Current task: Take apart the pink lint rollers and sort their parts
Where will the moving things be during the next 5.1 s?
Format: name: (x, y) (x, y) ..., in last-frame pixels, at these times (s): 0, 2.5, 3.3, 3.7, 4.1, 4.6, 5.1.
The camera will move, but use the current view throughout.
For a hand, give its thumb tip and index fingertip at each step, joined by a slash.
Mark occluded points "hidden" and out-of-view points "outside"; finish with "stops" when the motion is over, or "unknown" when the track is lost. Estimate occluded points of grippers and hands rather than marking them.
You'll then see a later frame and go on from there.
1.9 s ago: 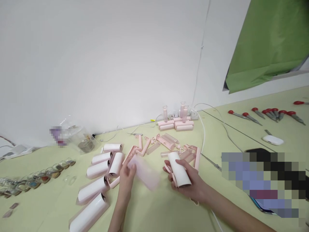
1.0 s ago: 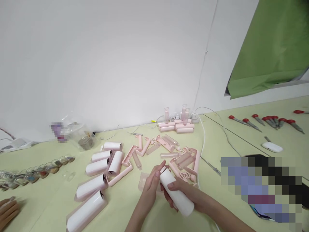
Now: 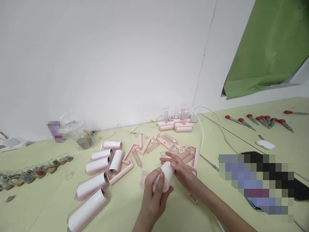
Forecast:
white lint roll: (165, 177) (154, 171) (147, 175) (143, 174) (143, 170) (149, 176) (151, 218)
pink roller frame: (129, 153) (142, 162) (155, 166) (154, 167) (155, 162) (159, 171) (166, 223)
left hand: (166, 187)/(165, 174) (148, 158)/(146, 156) (146, 158)/(155, 156) (141, 157)/(151, 154) (134, 156)/(144, 152) (145, 159)/(154, 160) (167, 211)/(164, 193)
right hand: (171, 161)/(165, 154) (161, 190)/(156, 160) (159, 200)/(161, 191) (157, 191)/(152, 170) (159, 187)/(155, 187) (162, 190)/(157, 177) (172, 196)/(161, 178)

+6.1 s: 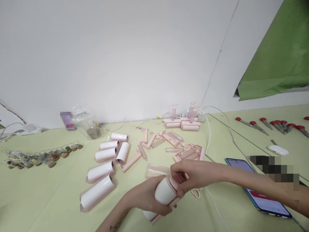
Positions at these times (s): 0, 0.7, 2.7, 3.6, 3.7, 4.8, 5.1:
white lint roll: (161, 197) (159, 177) (164, 181) (164, 181) (164, 181) (166, 181) (167, 180)
translucent pink roller cover: (157, 171) (157, 171) (157, 171) (157, 171) (157, 171) (156, 187) (158, 186)
pink roller frame: (169, 205) (156, 169) (164, 173) stops
pink roller frame: (131, 162) (131, 162) (140, 150) (136, 157) (137, 158) (132, 163) (132, 163)
left hand: (171, 214)/(178, 195) (154, 187)/(151, 167) (139, 155)/(142, 150) (136, 157)/(137, 157) (136, 158)/(137, 158) (160, 187)/(160, 172) (160, 187)/(160, 172)
right hand: (178, 193)/(180, 184) (160, 172)/(154, 166) (202, 186)/(195, 182) (156, 138)/(155, 135) (155, 137)/(154, 134) (161, 141)/(162, 140) (158, 150)/(160, 149)

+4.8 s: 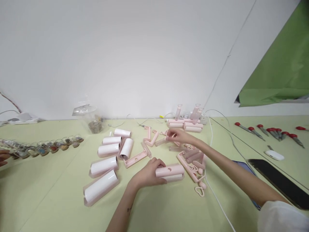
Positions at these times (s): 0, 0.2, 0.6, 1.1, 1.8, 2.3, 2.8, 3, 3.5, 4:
white lint roll: (172, 178) (173, 178) (174, 179) (172, 178) (173, 179) hidden hidden hidden (178, 187) hidden
translucent pink roller cover: (172, 181) (172, 181) (174, 182) (172, 181) (175, 182) hidden hidden hidden (179, 190) hidden
pink roller frame: (169, 171) (170, 171) (171, 171) (168, 171) (169, 173) (170, 182) (173, 180) (175, 180) (179, 178) (177, 175)
translucent pink handle tube: (161, 141) (161, 142) (167, 144) (174, 163) (177, 164) (171, 167) (169, 174) (169, 173) (168, 173) (169, 170)
pink plug with heart loop: hidden (170, 162) (170, 162) (170, 162) (170, 162) (170, 162) (170, 160) (170, 159) (170, 158) (178, 158)
left hand: (166, 184)/(166, 169) (166, 184)/(166, 170) (166, 182)/(165, 166) (166, 181)/(165, 166) (169, 186)/(165, 174) (176, 187)/(166, 178) (178, 185)/(174, 165) (179, 175)/(181, 167) (183, 178)/(174, 176) (185, 176)/(178, 160)
right hand: (167, 139)/(167, 138) (163, 148)/(164, 148) (167, 143)/(165, 141) (180, 167)/(173, 164) (173, 161)/(178, 164) (172, 162)/(173, 167) (166, 174)/(160, 163) (162, 164)/(159, 174) (172, 159)/(165, 151) (176, 157)/(169, 155)

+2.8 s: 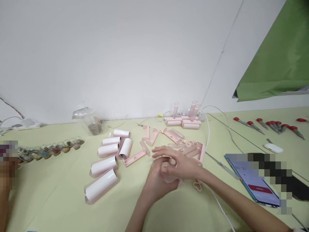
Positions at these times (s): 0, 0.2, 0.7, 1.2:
pink plug with heart loop: (164, 156) (165, 156) (166, 155) (171, 154)
left hand: (174, 181)/(170, 162) (175, 171)/(177, 163) (178, 174)/(170, 172) (179, 171)/(172, 157)
right hand: (161, 170)/(155, 160) (157, 161)/(155, 171) (169, 156)/(162, 149) (170, 153)/(164, 152)

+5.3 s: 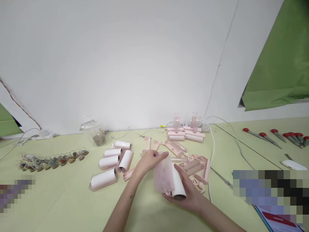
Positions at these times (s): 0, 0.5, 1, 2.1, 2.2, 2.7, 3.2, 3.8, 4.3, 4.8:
white lint roll: hidden (183, 179) (179, 185) (183, 203) (183, 201) (166, 179) (173, 186) (187, 173) (166, 182) (156, 186)
translucent pink roller cover: (164, 174) (153, 181) stops
pink roller frame: (128, 175) (128, 175) (128, 175) (128, 175) (128, 175) (128, 175) (128, 175) (136, 168) (156, 195) (157, 187)
round pink end cap: hidden (174, 181) (169, 186) (167, 181) (167, 181) (159, 184) (176, 199) (202, 183) (176, 201) (167, 206)
left hand: (167, 153)/(156, 160) (150, 190)/(143, 173) (167, 176)/(167, 174) (167, 190)/(172, 176) (170, 191)/(170, 175) (162, 190)/(165, 182) (170, 205)/(167, 188) (139, 168)/(140, 160) (148, 161)/(160, 164) (145, 171)/(147, 169)

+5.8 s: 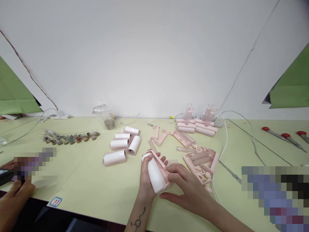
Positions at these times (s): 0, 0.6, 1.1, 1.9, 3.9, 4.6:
white lint roll: (155, 174) (158, 177) (156, 176) (160, 162) (158, 173) (177, 159)
pink roller frame: (162, 168) (162, 167) (163, 167) (176, 162) (165, 167) (188, 157)
left hand: (152, 153)/(152, 150) (156, 157)/(153, 152) (153, 155)/(150, 150) (143, 156)/(153, 157) (176, 183)/(176, 182) (166, 140)/(175, 146)
right hand: (164, 192)/(166, 184) (164, 197)/(174, 207) (162, 194)/(170, 204) (169, 173)/(163, 156) (181, 174)/(171, 152) (182, 159)/(182, 143)

